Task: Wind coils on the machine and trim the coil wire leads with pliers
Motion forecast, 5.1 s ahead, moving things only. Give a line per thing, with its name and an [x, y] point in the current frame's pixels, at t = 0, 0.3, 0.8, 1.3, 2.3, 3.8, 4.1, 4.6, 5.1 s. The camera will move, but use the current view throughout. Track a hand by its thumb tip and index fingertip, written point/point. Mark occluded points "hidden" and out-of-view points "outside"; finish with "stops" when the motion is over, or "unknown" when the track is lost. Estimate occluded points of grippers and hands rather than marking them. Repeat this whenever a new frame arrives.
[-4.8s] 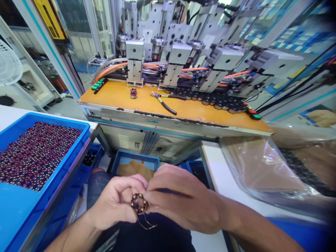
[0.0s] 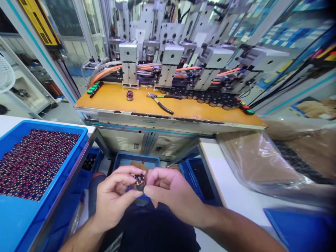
copper-wound stator coil: [139, 181] [139, 184] [144, 171] [141, 175] [141, 187] [121, 172] [126, 173] stops
green and black cutting pliers: [159, 101] [159, 101] [159, 101] [159, 101] [159, 101] [161, 178] [151, 198] [149, 196] [150, 194]
left hand: [142, 192]/[136, 184] [141, 194]/[135, 184] [131, 178]/[128, 166] [144, 183]/[138, 165] [141, 192]/[147, 184] [121, 180]/[125, 175] [125, 181]/[129, 174] stops
right hand: [140, 193]/[149, 190] [139, 190]/[135, 185] [147, 172]/[148, 169] [144, 188]/[146, 177] [159, 194]/[151, 188] [162, 190]/[153, 170] [158, 227]/[147, 187] [155, 221]/[145, 185] [151, 211]/[137, 187]

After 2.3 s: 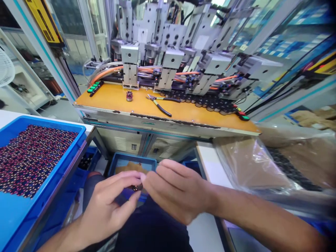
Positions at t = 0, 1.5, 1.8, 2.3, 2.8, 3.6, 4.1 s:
copper-wound stator coil: [136, 186] [118, 170] [122, 171] [122, 173] [123, 173] [123, 177] [123, 178]
green and black cutting pliers: [158, 103] [156, 178] [145, 197] [143, 195] [144, 193] [148, 197] [145, 196]
left hand: [136, 191]/[143, 183] [117, 178]/[121, 173] [120, 180]/[125, 173] [119, 181]/[124, 174] [120, 181]/[125, 175] [119, 189]/[108, 173] [119, 189]/[110, 172]
right hand: [154, 193]/[146, 187] [157, 190]/[149, 170] [151, 226]/[142, 186] [148, 221]/[140, 184] [145, 210]/[132, 186] [160, 227]/[145, 187] [156, 227]/[144, 187]

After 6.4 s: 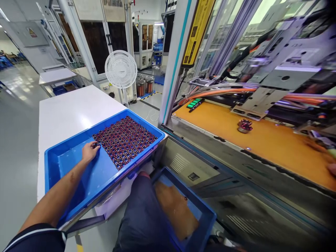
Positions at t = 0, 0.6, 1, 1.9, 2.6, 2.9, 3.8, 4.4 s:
red-wound stator coil: [245, 125] [245, 125] [245, 125] [241, 145] [225, 218] [228, 225] [233, 244] [236, 249]
green and black cutting pliers: hidden [324, 150] outside outside stops
left hand: [100, 144]/[98, 143] [98, 143]/[95, 140] [145, 127]/[135, 113] [277, 159]/[246, 121] [235, 236]/[249, 202] [239, 243]/[251, 207] outside/[265, 229] outside

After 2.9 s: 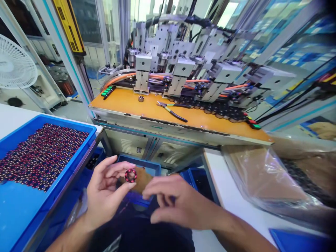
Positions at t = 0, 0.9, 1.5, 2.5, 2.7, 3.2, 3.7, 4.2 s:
red-wound stator coil: [131, 176] [136, 184] [140, 186] [149, 202] [149, 205] [141, 195] [143, 200] [141, 201]
left hand: [131, 182]/[117, 158] [134, 190]/[128, 166] [144, 193]/[145, 175] [151, 211]/[154, 195] [150, 215]/[152, 202] [143, 204]/[144, 185] [145, 210]/[147, 193] [146, 216]/[149, 191]
right hand: [145, 218]/[145, 206] [144, 181]/[150, 187] [145, 181]/[150, 190] [152, 201]/[150, 189] [140, 198]/[148, 194] [152, 180]/[162, 188] [150, 191]/[153, 201] [154, 196]/[159, 204]

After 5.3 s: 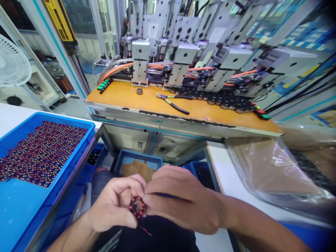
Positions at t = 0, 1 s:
red-wound stator coil: [138, 206] [144, 184]
left hand: [135, 230]/[143, 201] [142, 201]/[143, 186]
right hand: [149, 211]/[146, 204] [158, 185]/[154, 190]

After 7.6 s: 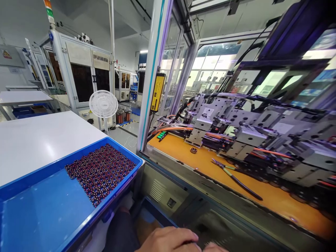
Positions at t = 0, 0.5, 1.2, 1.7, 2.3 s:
red-wound stator coil: hidden hidden [175, 227] [178, 214] [191, 223]
green and black cutting pliers: [230, 173] [230, 173] [230, 173] [259, 191] outside
left hand: outside outside [173, 232]/[178, 227] [176, 218]/[179, 213] [188, 228]/[194, 221]

